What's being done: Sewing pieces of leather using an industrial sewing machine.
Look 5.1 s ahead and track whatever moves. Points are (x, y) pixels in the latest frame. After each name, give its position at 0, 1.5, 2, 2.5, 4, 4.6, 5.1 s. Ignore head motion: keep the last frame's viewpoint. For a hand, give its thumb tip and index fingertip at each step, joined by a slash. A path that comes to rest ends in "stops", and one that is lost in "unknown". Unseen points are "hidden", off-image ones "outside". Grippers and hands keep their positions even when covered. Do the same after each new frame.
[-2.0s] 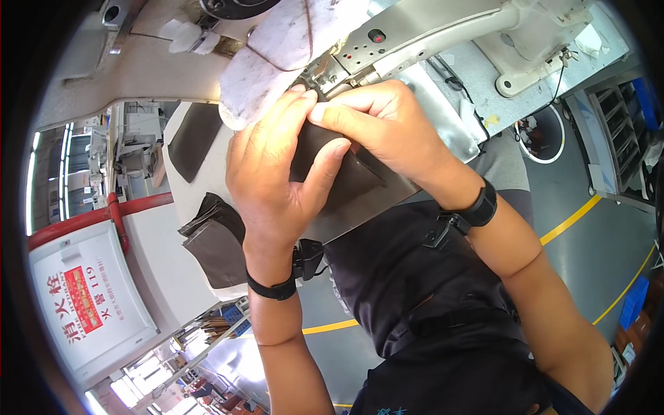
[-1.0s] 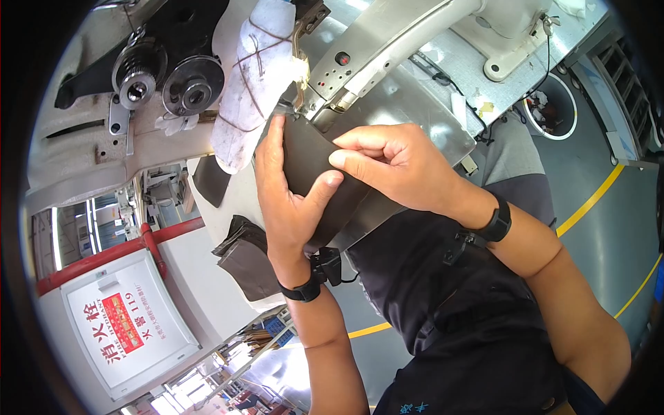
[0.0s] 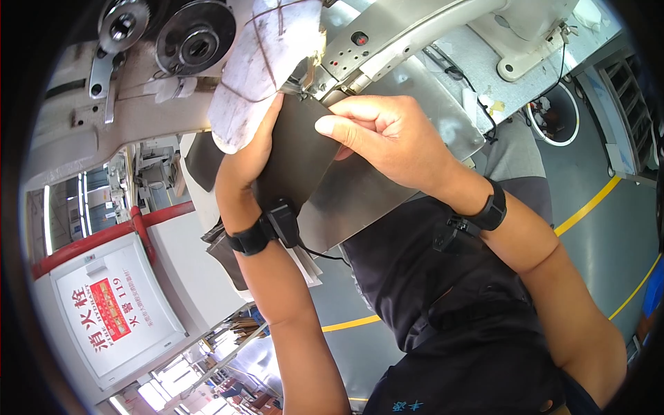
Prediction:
dark brown leather piece: (296, 161) (288, 163) (293, 165) (292, 186) (259, 148) stops
dark brown leather piece: (228, 259) (228, 259) (228, 259) (228, 259) (228, 259) (228, 259) (227, 275)
left hand: (271, 97)/(284, 98) (279, 87)/(293, 93) (283, 88)/(307, 117) (287, 108)/(312, 118) (222, 235)/(209, 225) (244, 217)/(225, 217) (245, 216)/(235, 229)
right hand: (325, 130)/(324, 133) (301, 127)/(315, 163) (300, 126)/(312, 158) (304, 127)/(311, 153) (389, 136)/(381, 136) (383, 146)/(377, 143) (389, 130)/(383, 127)

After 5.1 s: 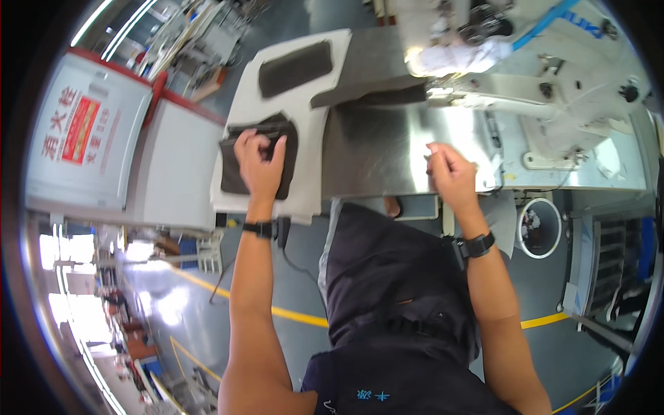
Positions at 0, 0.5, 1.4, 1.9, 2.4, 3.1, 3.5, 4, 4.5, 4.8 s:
dark brown leather piece: (252, 163) (246, 160) (171, 171) (297, 242) (370, 204) (372, 212) (378, 209) (401, 204) (426, 201) (437, 203)
left hand: (282, 141)/(266, 144) (211, 173)/(196, 153) (158, 184)/(148, 169) (234, 233)/(235, 220) (310, 187)/(324, 186) (312, 180)/(325, 192) (315, 169)/(328, 183) (292, 159)/(309, 167) (348, 159)/(345, 142) (421, 157)/(417, 150)
right hand: (432, 151)/(427, 149) (422, 161)/(419, 157) (291, 212)/(284, 185) (381, 190)/(357, 190) (435, 199)/(422, 197) (466, 187)/(448, 191) (471, 185)/(456, 180) (451, 183)/(435, 179) (444, 180)/(425, 179) (433, 175)/(416, 176)

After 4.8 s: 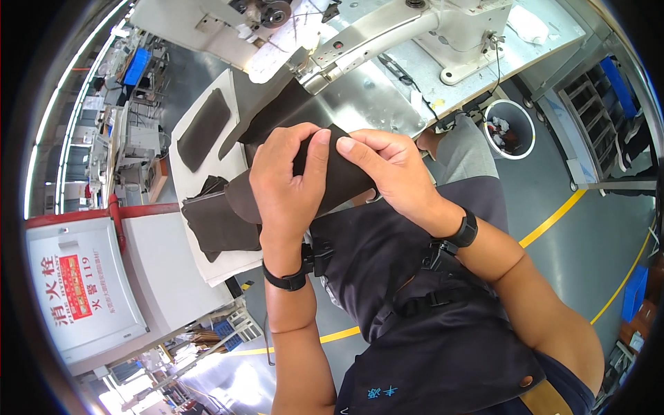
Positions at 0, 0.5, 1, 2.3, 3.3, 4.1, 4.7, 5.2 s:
dark brown leather piece: (322, 182) (303, 149) (297, 134) (295, 125) (291, 126) (298, 136) (300, 133) (294, 132)
left hand: (324, 136)/(317, 132) (290, 100)/(288, 98) (289, 90)/(289, 91) (291, 80)/(290, 77) (287, 77)/(287, 72) (295, 101)/(286, 82) (292, 96)/(285, 77) (281, 84)/(285, 84)
right hand: (344, 145)/(332, 156) (317, 112)/(332, 136) (309, 98)/(314, 120) (310, 91)/(304, 99) (305, 96)/(301, 98) (308, 99)/(307, 103) (311, 96)/(309, 107) (311, 94)/(309, 108)

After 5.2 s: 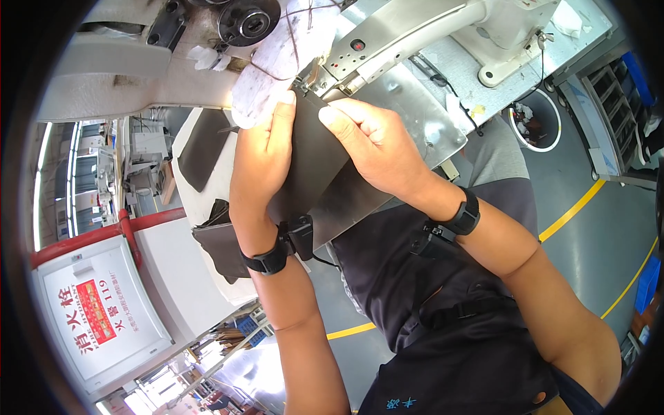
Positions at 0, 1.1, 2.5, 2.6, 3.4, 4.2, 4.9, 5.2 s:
dark brown leather piece: hidden hidden (323, 188) (323, 188) (323, 188) (270, 143) (272, 177) (236, 192)
dark brown leather piece: (309, 161) (296, 145) (282, 186) (282, 186) (344, 194) (253, 198) stops
black thread snips: (430, 71) (430, 71) (430, 71) (430, 71) (430, 71) (430, 71) (438, 53) (452, 63)
left hand: (285, 98)/(290, 94) (282, 91)/(298, 81) (281, 103)/(299, 114) (279, 103)/(299, 114) (299, 113)/(317, 100) (344, 126)/(330, 88) (241, 103)/(244, 90) (211, 120)/(213, 101)
right hand: (327, 115)/(325, 129) (311, 118)/(306, 141) (300, 115)/(301, 147) (300, 116)/(301, 149) (317, 107)/(330, 132) (443, 92)/(441, 94) (439, 59)/(431, 41) (461, 67)/(455, 56)

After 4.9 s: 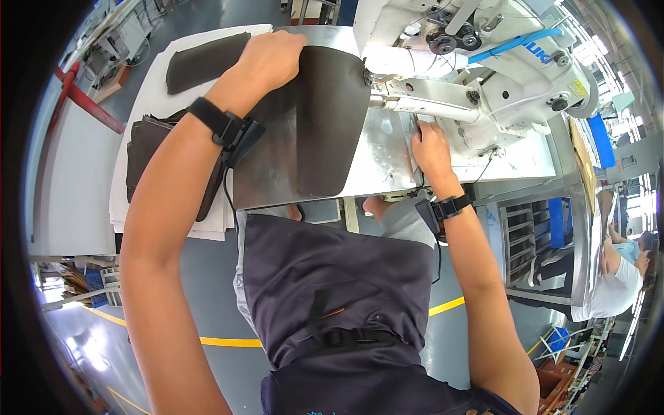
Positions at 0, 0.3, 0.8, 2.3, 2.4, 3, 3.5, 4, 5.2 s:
dark brown leather piece: (272, 119) (250, 102) (247, 105) (216, 37) (201, 35) (205, 53) (205, 52) (200, 49) outside
dark brown leather piece: (204, 63) (204, 63) (204, 63) (204, 63) (204, 63) (204, 63) (204, 63) (204, 63) (230, 52)
black thread snips: (418, 129) (425, 139) (338, 139) (302, 94) (328, 147) (417, 215) (426, 175) (432, 142) (432, 142)
left hand: (288, 54)/(295, 49) (271, 42)/(281, 34) (270, 37)/(282, 28) outside outside/(151, 8) (222, 64)/(229, 65) (232, 64)/(237, 67) (233, 47)/(237, 51) outside/(220, 2)
right hand: (417, 132)/(419, 119) (430, 144)/(429, 136) (336, 117)/(316, 142) (309, 76)/(284, 111) (329, 127)/(310, 166) (424, 202)/(407, 223) (426, 193)/(414, 203) (397, 166)/(402, 146) (239, 56)/(240, 55)

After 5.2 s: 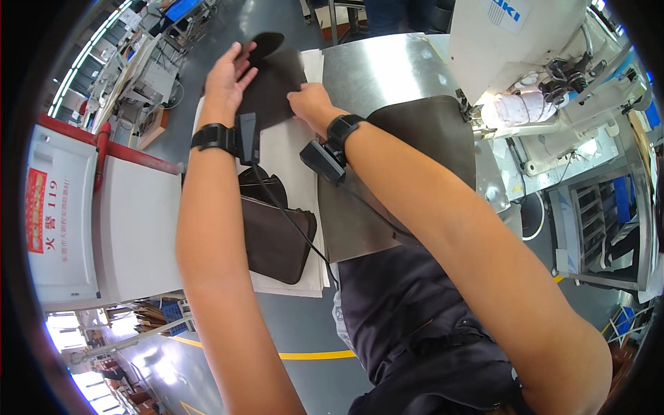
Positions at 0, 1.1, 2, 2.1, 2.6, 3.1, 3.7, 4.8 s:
dark brown leather piece: (261, 48) (257, 96) (249, 101) (261, 102) (261, 102) (261, 102) (261, 102) hidden
dark brown leather piece: (275, 91) (311, 173) (428, 182) (440, 184) (440, 184) (440, 184) (440, 184) hidden
left hand: (238, 41)/(244, 43) (271, 89)/(272, 106) (227, 123)/(230, 123) (232, 125)/(235, 125) (263, 104)/(267, 107) (291, 92)/(295, 100) (287, 100)/(267, 93) (294, 91)/(279, 78)
right hand: (288, 95)/(287, 93) (344, 163)/(335, 175) (470, 223)/(454, 234) (490, 216)/(476, 226) (513, 224)/(500, 230) (531, 229)/(519, 234) (525, 243)/(517, 253) (499, 271)/(492, 269)

